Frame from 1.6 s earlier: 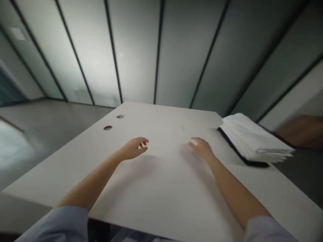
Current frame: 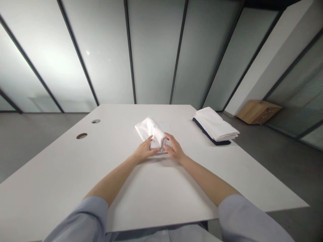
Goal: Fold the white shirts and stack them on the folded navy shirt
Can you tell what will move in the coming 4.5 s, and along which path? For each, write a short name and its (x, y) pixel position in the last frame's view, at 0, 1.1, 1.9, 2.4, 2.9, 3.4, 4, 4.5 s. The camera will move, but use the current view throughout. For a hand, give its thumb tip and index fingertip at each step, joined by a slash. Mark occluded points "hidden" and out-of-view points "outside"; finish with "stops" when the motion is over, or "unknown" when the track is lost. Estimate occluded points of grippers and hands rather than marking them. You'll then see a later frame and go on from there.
white shirt: (151, 133) (158, 138) (144, 140) (149, 145) (145, 151) (152, 132) (157, 146) (148, 169)
left hand: (159, 150)/(153, 137) (155, 160)/(155, 142) unknown
right hand: (165, 146)/(164, 134) (172, 141)/(169, 141) (158, 152)/(157, 146) (169, 143)/(170, 141) (160, 144)/(155, 145) (178, 140)/(181, 139) (168, 148)/(172, 147) (168, 141)/(165, 133)

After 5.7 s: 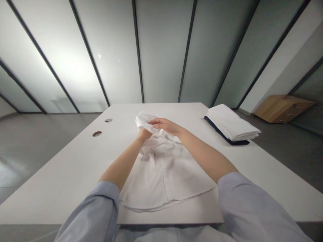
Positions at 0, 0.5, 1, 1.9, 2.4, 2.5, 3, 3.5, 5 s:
white shirt: (161, 165) (153, 163) (161, 159) (160, 160) (154, 157) (152, 156) (111, 107) (106, 138) (105, 139)
white shirt: (232, 122) (232, 122) (232, 122) (232, 122) (232, 122) (232, 122) (232, 122) (232, 122) (165, 131)
left hand: (156, 125)/(154, 121) (92, 122)/(90, 121) (132, 139)/(127, 135) (149, 140)/(150, 141) (159, 143)/(156, 132) (154, 141)/(154, 133) (94, 98)/(89, 93) (121, 130)/(116, 123) (142, 125)/(144, 124)
right hand: (153, 123)/(149, 122) (162, 144)/(159, 141) (215, 117)/(214, 116) (167, 143)/(170, 138) (154, 129)/(150, 129) (153, 130)/(149, 131) (190, 130)/(188, 132) (234, 124)/(238, 123) (184, 135)/(182, 135)

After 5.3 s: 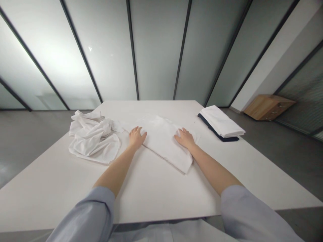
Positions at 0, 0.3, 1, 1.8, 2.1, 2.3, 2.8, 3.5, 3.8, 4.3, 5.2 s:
white shirt: (163, 140) (166, 142) (166, 144) (169, 141) (167, 148) (167, 142) (101, 112) (91, 131) stops
white shirt: (221, 120) (221, 120) (221, 120) (221, 120) (221, 120) (221, 120) (221, 120) (221, 120) (221, 120) (171, 128) (156, 132)
left hand: (144, 133)/(140, 128) (150, 138)/(145, 128) (149, 136)/(151, 132) (162, 150)/(160, 129) (162, 152)/(164, 136) (157, 144)/(158, 139) (106, 117)/(99, 111) (140, 128)/(138, 116) (159, 144)/(160, 136) (164, 148)/(162, 133) unknown
right hand: (175, 136)/(178, 131) (183, 132)/(182, 131) (173, 134)/(170, 134) (171, 140)/(169, 137) (166, 143)/(164, 145) (185, 129)/(183, 131) (189, 130)/(188, 131) (228, 124)/(231, 121) (234, 125)/(234, 123) (164, 136)/(162, 132) (176, 132)/(175, 132)

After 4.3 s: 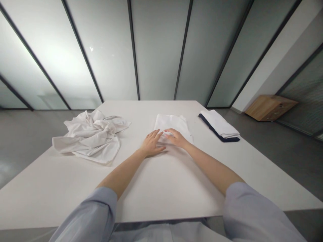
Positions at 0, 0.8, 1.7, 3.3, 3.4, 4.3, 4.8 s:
white shirt: (172, 128) (156, 132) (164, 142) (169, 145) (169, 146) (88, 131) (89, 134)
right hand: (165, 136)/(163, 132) (176, 132)/(175, 132) (180, 130)/(178, 131) (164, 144)/(159, 141) (161, 147)/(157, 146) (177, 134)/(175, 136) (198, 125)/(196, 125)

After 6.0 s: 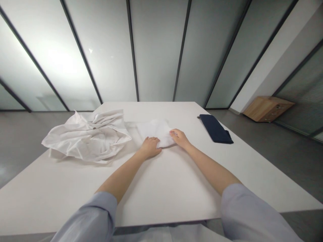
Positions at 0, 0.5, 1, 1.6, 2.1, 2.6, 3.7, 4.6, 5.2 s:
white shirt: (157, 132) (167, 136) (162, 140) (162, 140) (165, 144) (168, 134) (96, 114) (92, 125) (92, 125)
navy shirt: (216, 129) (216, 129) (216, 129) (216, 129) (216, 129) (216, 129) (216, 129) (167, 130) (168, 134)
left hand: (161, 149)/(160, 143) (154, 138)/(156, 143) (145, 131)/(146, 129) (154, 142)/(149, 134) (155, 145)/(158, 144) unknown
right hand: (170, 134)/(168, 134) (186, 128)/(184, 131) (186, 128)/(185, 131) (179, 136)/(180, 135) (167, 135)/(163, 136) (187, 129)/(190, 131) (191, 123)/(188, 125) (172, 137)/(171, 137) (179, 130)/(177, 133)

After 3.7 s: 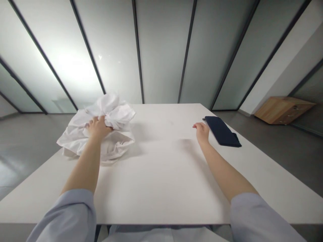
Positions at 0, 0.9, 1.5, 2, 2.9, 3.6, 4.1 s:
white shirt: (105, 116) (101, 125) stops
navy shirt: (222, 131) (172, 131) (172, 135) (164, 133) (158, 136) (173, 142) (173, 142)
left hand: (112, 126)/(105, 116) (174, 150)/(169, 136) (164, 142)/(166, 141) (163, 142)/(162, 135) (132, 130)/(129, 127) (162, 142)/(158, 137) (162, 143)/(157, 130)
right hand: (197, 124)/(194, 127) (178, 138)/(176, 138) (184, 132)/(182, 135) (173, 143)/(172, 138) (175, 141)/(174, 138) (189, 136)/(190, 133) (184, 130)/(181, 131)

